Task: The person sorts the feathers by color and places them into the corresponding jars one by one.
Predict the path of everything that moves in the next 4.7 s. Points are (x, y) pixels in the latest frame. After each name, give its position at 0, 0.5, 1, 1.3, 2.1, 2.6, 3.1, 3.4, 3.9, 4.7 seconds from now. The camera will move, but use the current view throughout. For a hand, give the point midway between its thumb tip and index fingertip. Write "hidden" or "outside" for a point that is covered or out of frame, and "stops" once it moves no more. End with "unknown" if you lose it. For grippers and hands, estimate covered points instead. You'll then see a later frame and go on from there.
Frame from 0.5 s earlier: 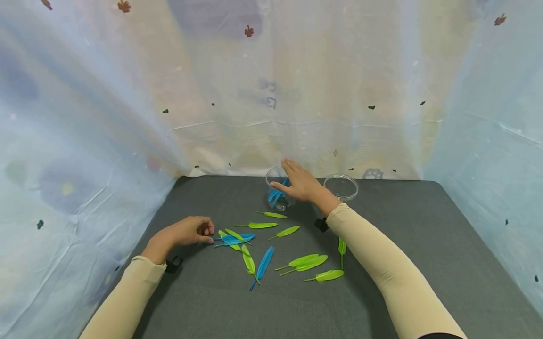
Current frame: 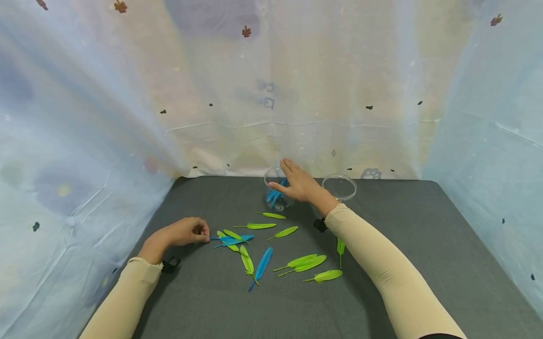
blue feather: (235, 239) (230, 230) (231, 207) (231, 190) (251, 167) (259, 171) (264, 175) (267, 181) (274, 185) (275, 189)
left hand: (204, 241) (202, 225) (200, 205) (201, 189) (226, 164) (240, 163) (251, 164) (255, 167) (265, 170) (243, 184)

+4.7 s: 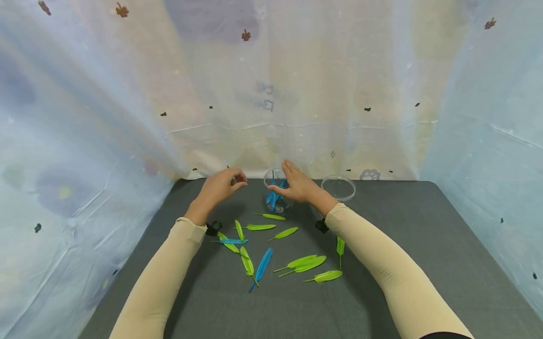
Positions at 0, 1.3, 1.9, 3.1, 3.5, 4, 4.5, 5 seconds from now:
blue feather: (232, 241) (232, 241) (232, 241) (233, 240) (232, 235) (233, 229) (236, 216) (242, 199)
left hand: (243, 186) (214, 232) (210, 243) (210, 239) (211, 230) (214, 221) (217, 209) (221, 194)

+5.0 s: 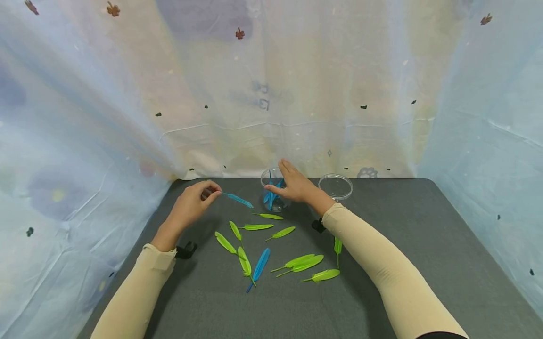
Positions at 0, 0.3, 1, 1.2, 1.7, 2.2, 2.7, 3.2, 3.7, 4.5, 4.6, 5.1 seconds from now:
blue feather: (238, 200) (238, 190) (247, 174) (249, 170) (262, 173) (267, 178) (270, 185) (273, 192) hidden hidden hidden hidden
left hand: (217, 195) (218, 185) (226, 169) (230, 165) (244, 165) (254, 168) (260, 172) (264, 176) (252, 184) (247, 219) (245, 226) (245, 252)

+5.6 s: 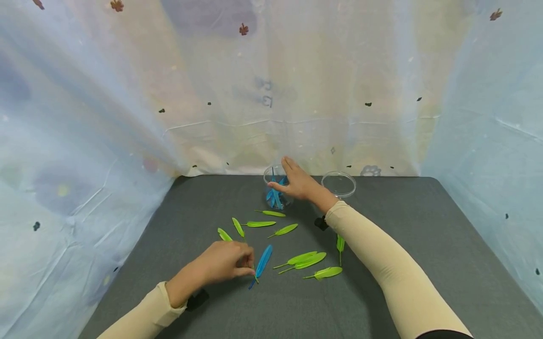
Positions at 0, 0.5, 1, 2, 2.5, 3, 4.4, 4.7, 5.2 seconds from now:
blue feather: (263, 262) (263, 262) (268, 266) (270, 268) (267, 251) (259, 231) (252, 174) (259, 167) (268, 170)
left hand: (247, 275) (248, 288) (246, 283) (245, 272) (247, 252) (244, 226) (236, 164) (243, 157) (255, 156)

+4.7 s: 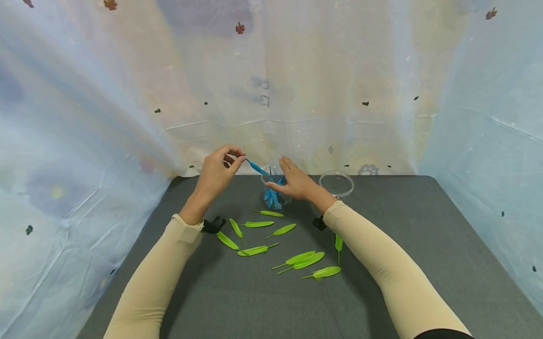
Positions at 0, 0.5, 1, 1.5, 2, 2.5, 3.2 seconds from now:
blue feather: (257, 168) (266, 170) (268, 175) (272, 178) (273, 186) hidden hidden
left hand: (241, 157) (252, 157) (258, 159) (263, 163) (266, 169) (262, 169) unknown

